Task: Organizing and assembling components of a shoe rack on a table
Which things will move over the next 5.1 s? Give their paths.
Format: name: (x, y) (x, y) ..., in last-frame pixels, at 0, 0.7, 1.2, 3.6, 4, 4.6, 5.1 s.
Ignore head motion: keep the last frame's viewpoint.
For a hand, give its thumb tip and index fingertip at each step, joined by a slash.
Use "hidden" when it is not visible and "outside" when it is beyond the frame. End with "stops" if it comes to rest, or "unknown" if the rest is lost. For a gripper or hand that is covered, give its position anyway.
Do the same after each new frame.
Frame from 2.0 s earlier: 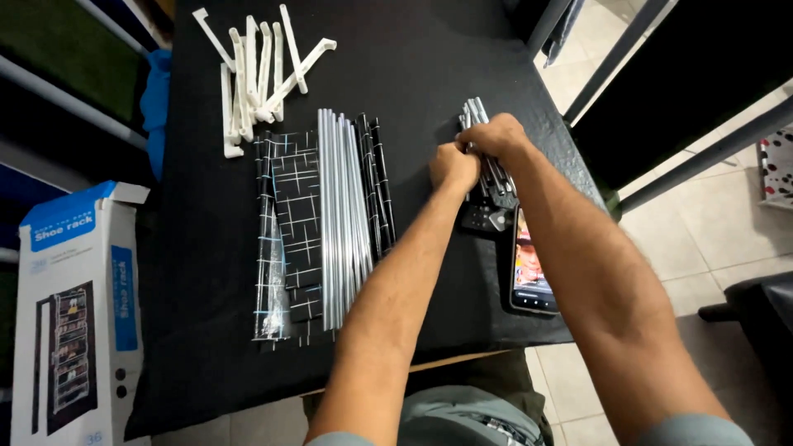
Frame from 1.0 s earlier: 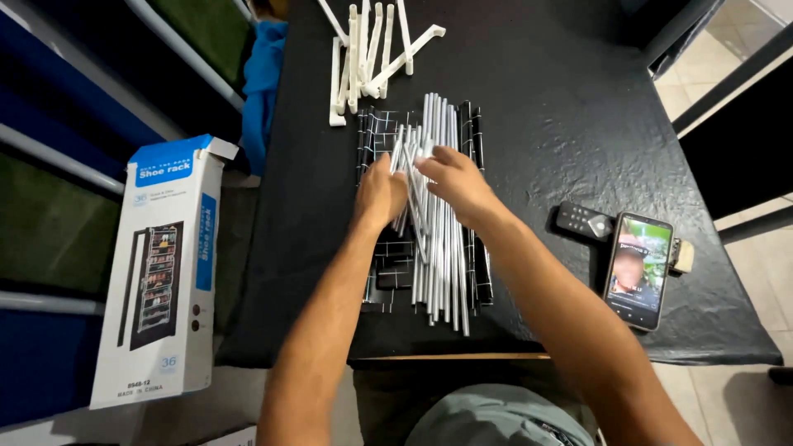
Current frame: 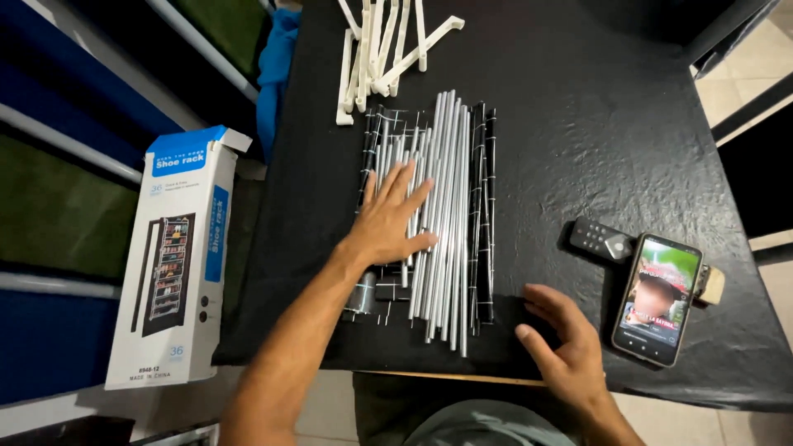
bunch of long metal rods: (446, 221) (446, 221) (441, 219) (456, 195) stops
smartphone: (657, 300) (657, 300) (657, 300) (710, 272) (605, 130) (523, 176) (536, 177)
left hand: (438, 235)/(431, 175) (459, 357)/(480, 262) (475, 361)/(482, 300) unknown
right hand: (523, 327)/(530, 290) (499, 306)/(515, 257) (427, 103)/(443, 77) (696, 347)/(716, 318) (626, 229)/(636, 131) (532, 275)/(547, 190) (566, 236)/(535, 216)

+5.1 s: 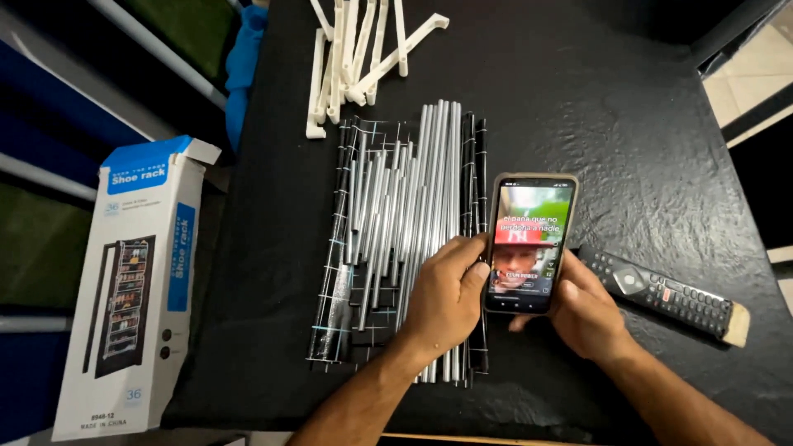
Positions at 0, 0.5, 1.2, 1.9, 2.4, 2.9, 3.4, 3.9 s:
left hand: (484, 264)/(496, 246) (488, 266)/(499, 247) (492, 270)/(501, 251) stops
right hand: (564, 290)/(527, 260) (545, 297)/(527, 268) (537, 297)/(527, 270) (577, 273)/(530, 263) (578, 272)/(529, 258) stops

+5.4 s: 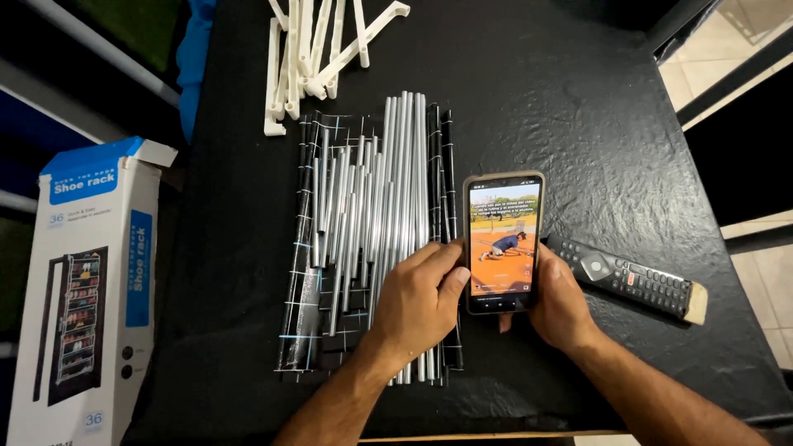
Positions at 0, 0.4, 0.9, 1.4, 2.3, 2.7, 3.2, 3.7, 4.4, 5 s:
right hand: (550, 265)/(494, 247) (548, 265)/(493, 249) (552, 267)/(495, 248) (551, 267)/(493, 247) (551, 267)/(493, 249) (538, 271)/(497, 252) (506, 294)/(502, 266) (509, 286)/(502, 264) (508, 291)/(503, 265) (533, 265)/(499, 249)

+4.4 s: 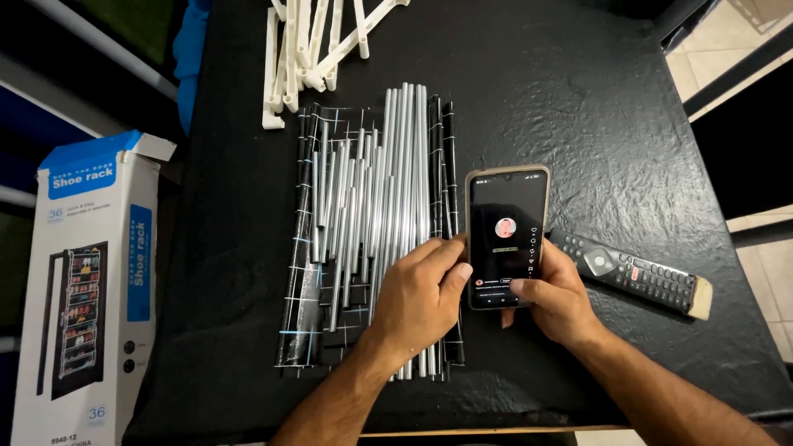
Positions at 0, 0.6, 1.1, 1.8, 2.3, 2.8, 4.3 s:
smartphone: (506, 238) (507, 238) (508, 235) (566, 300) stops
left hand: (468, 265)/(472, 245) (469, 264)/(471, 245) (469, 264)/(474, 243) (548, 378)/(559, 356) unknown
right hand: (510, 286)/(505, 261) (536, 261)/(501, 244) (551, 277)/(509, 238) outside/(704, 397) outside (693, 382)/(725, 353) (760, 431)/(748, 393)

